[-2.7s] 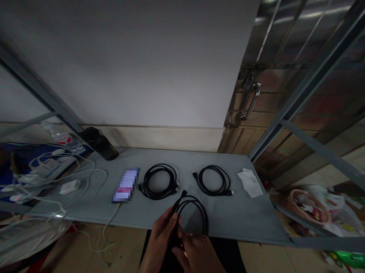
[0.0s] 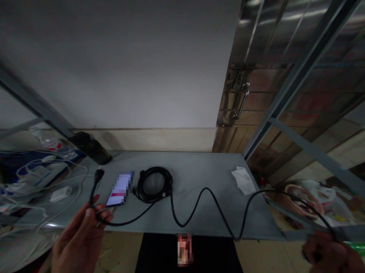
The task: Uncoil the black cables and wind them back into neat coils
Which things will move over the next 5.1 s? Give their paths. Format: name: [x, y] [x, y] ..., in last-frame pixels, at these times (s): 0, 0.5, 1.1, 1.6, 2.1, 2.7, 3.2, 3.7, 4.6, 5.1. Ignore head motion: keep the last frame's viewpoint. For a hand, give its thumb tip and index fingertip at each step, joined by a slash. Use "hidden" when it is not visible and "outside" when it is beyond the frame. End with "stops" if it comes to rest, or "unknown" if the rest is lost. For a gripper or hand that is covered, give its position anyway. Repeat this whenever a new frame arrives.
black cable: [202, 193] [205, 194] [215, 213] [193, 207] [157, 180] [165, 186] [204, 185] [209, 186] stops
left hand: [95, 209]/[95, 201] [88, 208]/[87, 202] [182, 218]/[181, 214] [180, 215]/[179, 206] [143, 186]/[141, 182] [154, 191]/[148, 180] [196, 200]/[198, 188] [172, 200]/[171, 188] [160, 202]/[160, 196] [160, 202]/[160, 196]

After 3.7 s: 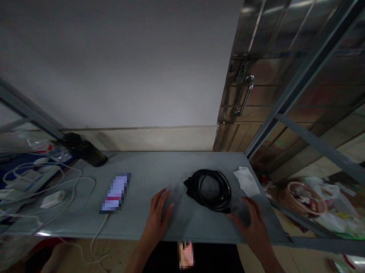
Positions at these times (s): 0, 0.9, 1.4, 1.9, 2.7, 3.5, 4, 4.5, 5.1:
black cable: [210, 189] [207, 185] [208, 187] [209, 185] [209, 185] [209, 185] [209, 185] [210, 174] [217, 165]
left hand: [170, 205]/[170, 192] [157, 207]/[158, 200] stops
right hand: [231, 211]/[241, 197] [222, 203]/[219, 194] [225, 205]/[222, 197] [231, 210]/[235, 197] [234, 208]/[236, 201] [234, 209]/[237, 202] [204, 205]/[210, 190] [201, 190]/[206, 184] [217, 172]/[216, 174]

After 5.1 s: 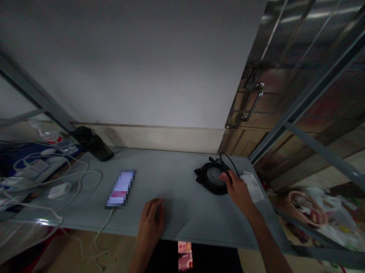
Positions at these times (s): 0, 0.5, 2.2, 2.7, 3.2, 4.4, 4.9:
black cable: [222, 168] [221, 170] [202, 208] [208, 209] [204, 207] [163, 189] [159, 190]
left hand: [162, 206]/[164, 200] [162, 207]/[163, 201] [143, 221]/[144, 209] [113, 213]/[114, 204] [130, 210]/[133, 202] [155, 189]/[147, 178] [143, 190]/[145, 179]
right hand: [224, 175]/[222, 177] [218, 177]/[216, 177] [261, 225]/[251, 222] unknown

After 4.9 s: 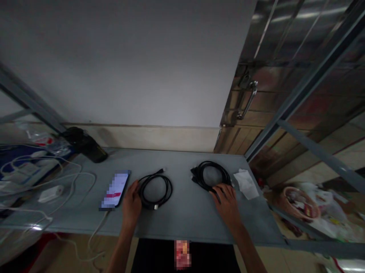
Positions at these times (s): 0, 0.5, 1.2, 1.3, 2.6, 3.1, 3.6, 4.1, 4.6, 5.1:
black cable: [212, 175] [214, 176] [257, 164] [266, 166] [203, 198] [198, 196] [206, 206] [191, 207] [194, 200] [195, 205]
left hand: [138, 190]/[140, 180] [145, 198]/[141, 187] [152, 234]/[153, 222] [158, 234]/[160, 223] [134, 195]/[141, 174] [116, 195]/[120, 181] [135, 229]/[147, 196] [164, 184]/[165, 179] [175, 204]/[180, 194] [177, 226]/[179, 210]
right hand: [212, 192]/[212, 189] [214, 193]/[212, 190] [262, 180]/[260, 181] [274, 188]/[271, 189] [255, 243]/[245, 250] [290, 241]/[279, 233] [304, 259]/[289, 242] [226, 230]/[215, 229] [176, 232]/[180, 213] [184, 233]/[184, 228]

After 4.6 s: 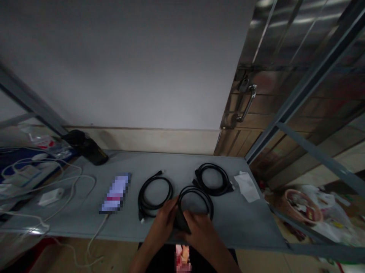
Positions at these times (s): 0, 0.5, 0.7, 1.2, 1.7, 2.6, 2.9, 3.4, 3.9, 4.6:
black cable: [195, 203] [196, 209] [198, 214] [190, 237] [170, 203] [157, 190] [158, 185] [158, 180] stops
black cable: [155, 195] [155, 195] [155, 195] [155, 195] [155, 195] [157, 190] [157, 184] [158, 180] stops
black cable: [213, 179] [213, 179] [213, 179] [213, 179] [213, 179] [213, 179] [213, 179] [213, 180] [214, 187] [215, 187]
left hand: [176, 207]/[180, 197] [178, 229]/[180, 213] [179, 233]/[180, 222] [181, 246]/[181, 213] [156, 220]/[167, 228] [155, 209]/[153, 203] [159, 200]/[153, 195] [158, 197]/[153, 189] [162, 207]/[161, 198] [159, 206]/[159, 200]
right hand: [177, 235]/[181, 216] [185, 237]/[185, 231] [184, 244]/[189, 231] [188, 251]/[190, 247] [167, 228]/[168, 226] [160, 211]/[161, 203] [167, 202]/[166, 192] [213, 198]/[213, 191] [214, 205]/[212, 200] [215, 206]/[215, 203]

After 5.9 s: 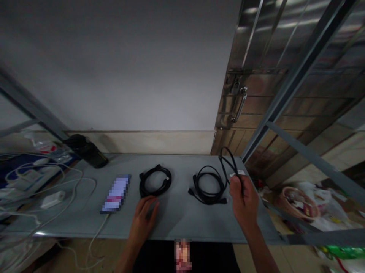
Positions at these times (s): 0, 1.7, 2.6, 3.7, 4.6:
black cable: [229, 167] [187, 217] [190, 210] [185, 210] [159, 196]
left hand: [157, 205]/[157, 200] [106, 199]/[107, 201] [174, 201]/[175, 197] [164, 219]/[163, 223] [159, 210]/[157, 204]

